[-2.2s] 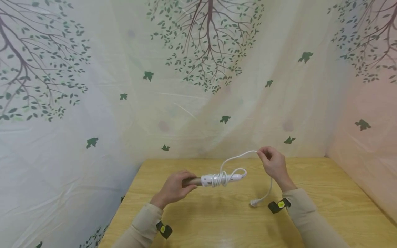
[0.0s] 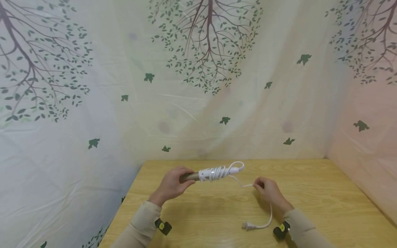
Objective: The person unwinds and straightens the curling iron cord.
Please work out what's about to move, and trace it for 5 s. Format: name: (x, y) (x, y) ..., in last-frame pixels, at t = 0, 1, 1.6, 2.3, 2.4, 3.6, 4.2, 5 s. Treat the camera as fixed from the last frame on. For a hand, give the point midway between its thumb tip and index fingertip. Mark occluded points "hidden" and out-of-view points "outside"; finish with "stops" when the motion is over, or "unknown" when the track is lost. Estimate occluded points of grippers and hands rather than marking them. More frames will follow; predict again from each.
white curling iron with power cord: (212, 174) (211, 171) (211, 170) (211, 171) (211, 171) (212, 166) (213, 167) (209, 167)
right hand: (255, 186) (251, 195) (250, 181) (237, 182) (236, 184) (219, 183) (213, 188) (220, 193)

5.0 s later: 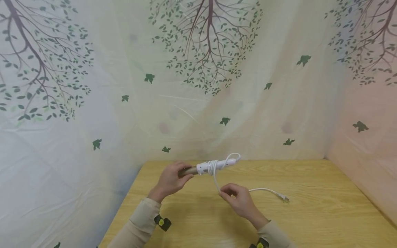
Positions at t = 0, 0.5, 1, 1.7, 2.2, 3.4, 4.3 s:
white curling iron with power cord: (209, 167) (208, 169) (209, 170) (210, 173) stops
left hand: (194, 172) (193, 174) (193, 175) stops
right hand: (220, 193) (230, 188) (236, 179) (240, 168) (243, 162) (249, 163) (248, 178)

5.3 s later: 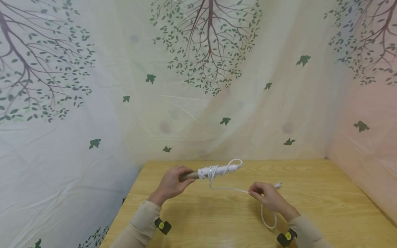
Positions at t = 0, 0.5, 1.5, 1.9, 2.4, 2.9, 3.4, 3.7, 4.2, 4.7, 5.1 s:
white curling iron with power cord: (210, 172) (210, 173) (210, 173) (210, 173) (211, 175) (211, 177) (211, 179) stops
right hand: (249, 193) (249, 199) (248, 204) (249, 194) (250, 181) (251, 164) (258, 152) (261, 148) (262, 152) (261, 163) (260, 171)

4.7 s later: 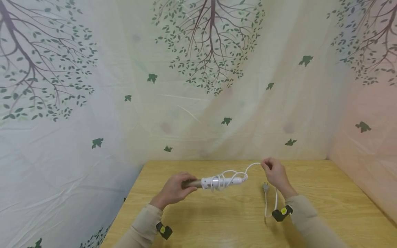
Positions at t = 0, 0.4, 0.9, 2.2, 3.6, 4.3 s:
white curling iron with power cord: (214, 183) (213, 180) (211, 174) (210, 171) stops
left hand: (198, 185) (198, 183) (195, 179) (194, 176) stops
right hand: (263, 163) (261, 171) (261, 180) (250, 173) (238, 180) (240, 196)

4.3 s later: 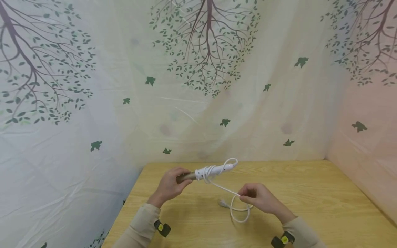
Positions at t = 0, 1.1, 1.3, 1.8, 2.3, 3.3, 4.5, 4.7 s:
white curling iron with power cord: (207, 172) (207, 174) (208, 175) (209, 177) (210, 180) (212, 185) (210, 183) (210, 182)
left hand: (192, 177) (192, 179) (193, 180) (194, 182) (195, 184) stops
right hand: (239, 197) (245, 188) (247, 179) (250, 162) (253, 154) (261, 157) (259, 178) (258, 181)

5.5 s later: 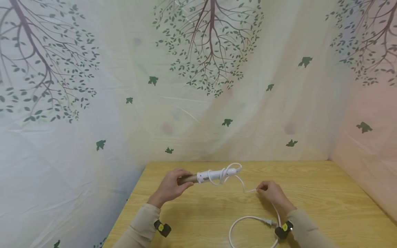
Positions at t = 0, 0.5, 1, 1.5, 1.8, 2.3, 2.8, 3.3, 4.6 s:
white curling iron with power cord: (210, 176) (208, 173) (207, 172) (206, 173) (205, 174) (205, 175) (207, 178) (209, 181) (211, 186)
left hand: (194, 181) (193, 178) (192, 178) (191, 178) (191, 179) (191, 181) (192, 183) (193, 186) (195, 189)
right hand: (258, 191) (256, 198) (254, 203) (254, 202) (258, 195) (264, 172) (268, 154) (273, 147) (277, 166)

